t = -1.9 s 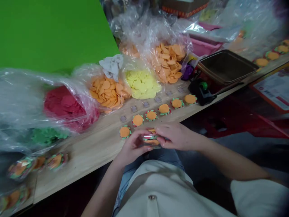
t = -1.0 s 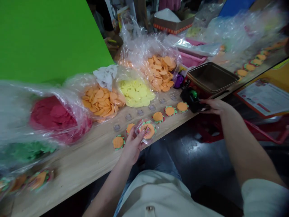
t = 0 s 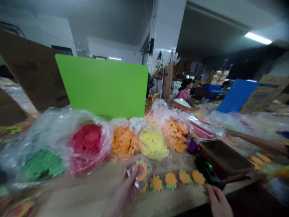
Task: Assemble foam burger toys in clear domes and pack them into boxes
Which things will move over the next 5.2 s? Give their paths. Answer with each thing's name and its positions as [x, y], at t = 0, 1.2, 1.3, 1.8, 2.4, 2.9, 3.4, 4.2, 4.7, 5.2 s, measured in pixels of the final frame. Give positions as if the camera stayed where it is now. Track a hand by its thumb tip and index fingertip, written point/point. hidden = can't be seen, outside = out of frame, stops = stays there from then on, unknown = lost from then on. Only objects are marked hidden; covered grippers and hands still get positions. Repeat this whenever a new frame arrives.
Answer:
foam burger in clear dome case: [140, 172] [112, 189] [109, 185] [88, 208] [17, 207] stops
foam burger in clear dome case: [143, 188] [143, 188] [143, 188] [128, 195] [113, 201] [119, 196] [109, 206] [93, 212] [96, 216] [104, 206]
left hand: [138, 169]/[138, 163] [101, 189]/[105, 180] [100, 189]/[102, 180] [69, 209]/[71, 209] outside [113, 200]/[111, 206] [102, 199]/[104, 209] [83, 214]/[88, 209] outside [89, 214]/[93, 208]
right hand: [208, 188]/[201, 191] [129, 200]/[132, 190] [124, 204]/[123, 203] outside [117, 211]/[117, 212] [123, 166]/[124, 167] outside [105, 202]/[108, 204] [110, 208]/[111, 214] [112, 214]/outside

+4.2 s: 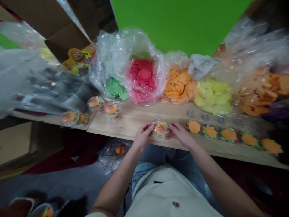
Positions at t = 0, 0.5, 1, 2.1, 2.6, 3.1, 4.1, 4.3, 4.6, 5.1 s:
foam burger in clear dome case: [162, 128] [166, 132] [171, 129] [173, 179] [176, 175] [199, 138] [210, 134] [197, 128] [197, 131] [207, 131]
left hand: [154, 127]/[155, 125] [156, 131]/[156, 129] [162, 129]/[161, 126] [170, 172]/[167, 170] [172, 157]/[172, 164] [199, 135]/[197, 132] [213, 135]/[205, 132] [200, 128]/[198, 126] [200, 132]/[195, 127] [213, 132]/[205, 126]
right hand: [169, 126]/[169, 127] [176, 132]/[174, 134] [177, 135]/[174, 138] [185, 181]/[187, 185] [185, 171]/[186, 172] [213, 146]/[206, 150] [217, 150]/[212, 148] outside outside outside

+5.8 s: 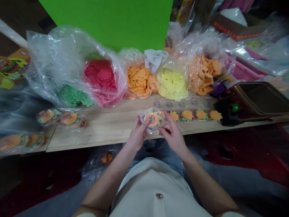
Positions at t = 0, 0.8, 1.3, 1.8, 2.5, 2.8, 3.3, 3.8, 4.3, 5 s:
foam burger in clear dome case: [153, 120] [133, 121] [84, 118] [33, 114] stops
foam burger in clear dome case: [173, 116] [173, 116] [173, 116] [173, 116] [147, 118] [142, 120] [143, 121] [142, 121] [141, 121] [140, 140]
left hand: [149, 120]/[148, 116] [123, 123]/[124, 119] unknown
right hand: [160, 129]/[165, 113] [134, 131]/[135, 134] [131, 145]/[131, 148] [163, 106]/[163, 106] [154, 117]/[150, 117] [152, 132]/[146, 127] [152, 118]/[152, 120] [150, 119]/[152, 122] [146, 124]/[150, 122] [148, 131]/[150, 135]

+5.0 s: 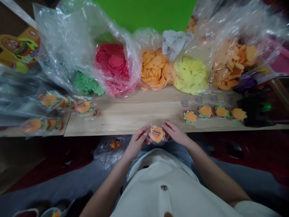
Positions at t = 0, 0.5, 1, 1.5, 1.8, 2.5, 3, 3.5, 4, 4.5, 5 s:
foam burger in clear dome case: [156, 134] [158, 157] [155, 160] [163, 126] [164, 128] [158, 160] [159, 165] [164, 161] [169, 168] [172, 167] [173, 170]
left hand: [149, 134]/[150, 128] [150, 149]/[155, 147] [150, 155]/[155, 151] [154, 129]/[153, 123] [157, 136]/[154, 130] [157, 158]/[163, 153] [161, 159]/[166, 158] [160, 155]/[159, 153] [169, 161]/[169, 159] [174, 160]/[174, 159] [178, 162]/[175, 162]
right hand: [162, 125]/[164, 129] [166, 148]/[168, 151] [161, 152]/[164, 156] [173, 131]/[170, 132] [177, 131]/[174, 134] [168, 161]/[169, 163] [166, 162]/[168, 164] [172, 158]/[174, 159] [175, 166]/[175, 167] [176, 164]/[178, 164] [178, 169]/[181, 170]

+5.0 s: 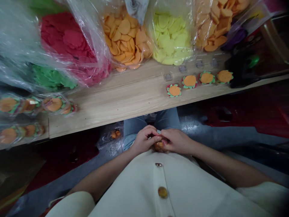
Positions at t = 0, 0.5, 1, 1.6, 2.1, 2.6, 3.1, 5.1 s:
foam burger in clear dome case: [159, 145] [163, 143] [163, 149] [172, 112] [149, 95] [150, 93] [131, 96] [41, 127]
left hand: [161, 137]/[159, 138] [163, 139]/[164, 137] [166, 144]/[167, 145] [173, 113]/[174, 105] [158, 91]/[154, 87] [158, 89]/[154, 85] [119, 101]/[119, 93] unknown
right hand: [163, 143]/[166, 143] [168, 142]/[170, 141] [168, 148]/[169, 148] [185, 108]/[184, 112] [264, 66]/[259, 72] [258, 79]/[252, 83] [136, 105]/[138, 84] [175, 68]/[172, 64]

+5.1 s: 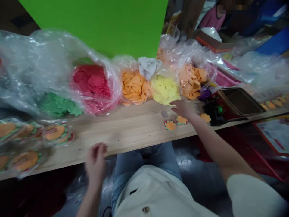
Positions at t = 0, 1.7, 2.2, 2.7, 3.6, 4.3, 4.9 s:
foam burger in clear dome case: [170, 125] hidden hidden [151, 172] [148, 172] [147, 171] [146, 181]
right hand: [172, 110]/[169, 107] [162, 129]/[157, 131] unknown

